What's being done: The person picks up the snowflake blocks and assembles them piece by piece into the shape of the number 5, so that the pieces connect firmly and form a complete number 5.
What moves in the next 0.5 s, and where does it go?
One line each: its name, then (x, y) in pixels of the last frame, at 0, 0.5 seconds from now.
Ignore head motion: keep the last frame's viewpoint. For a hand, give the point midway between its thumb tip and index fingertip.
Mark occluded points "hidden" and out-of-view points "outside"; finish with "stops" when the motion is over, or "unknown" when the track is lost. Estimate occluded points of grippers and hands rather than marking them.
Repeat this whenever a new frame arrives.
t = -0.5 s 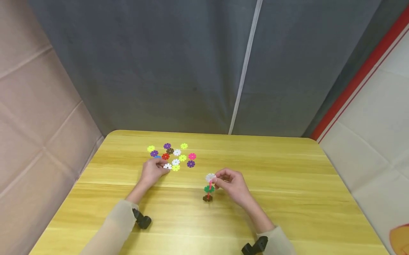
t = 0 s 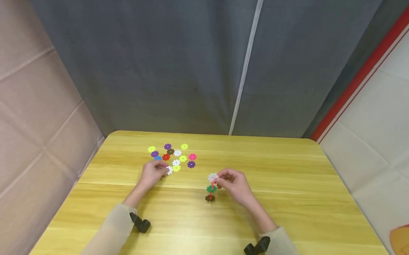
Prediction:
white snowflake block: (169, 170) (186, 176)
left hand: (167, 170) (184, 175)

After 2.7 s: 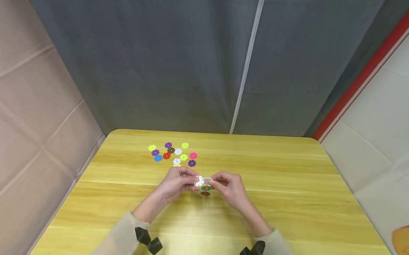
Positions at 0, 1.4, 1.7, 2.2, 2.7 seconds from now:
left hand: (198, 180) (200, 179) (201, 179) (200, 179) (190, 172)

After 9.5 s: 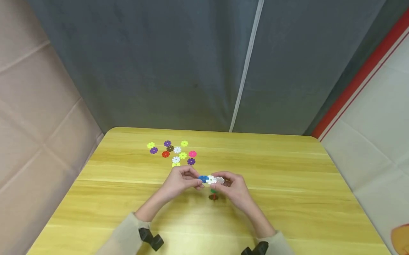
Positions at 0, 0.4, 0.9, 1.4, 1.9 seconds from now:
left hand: (201, 182) (200, 181) (202, 182) (204, 183) (175, 165)

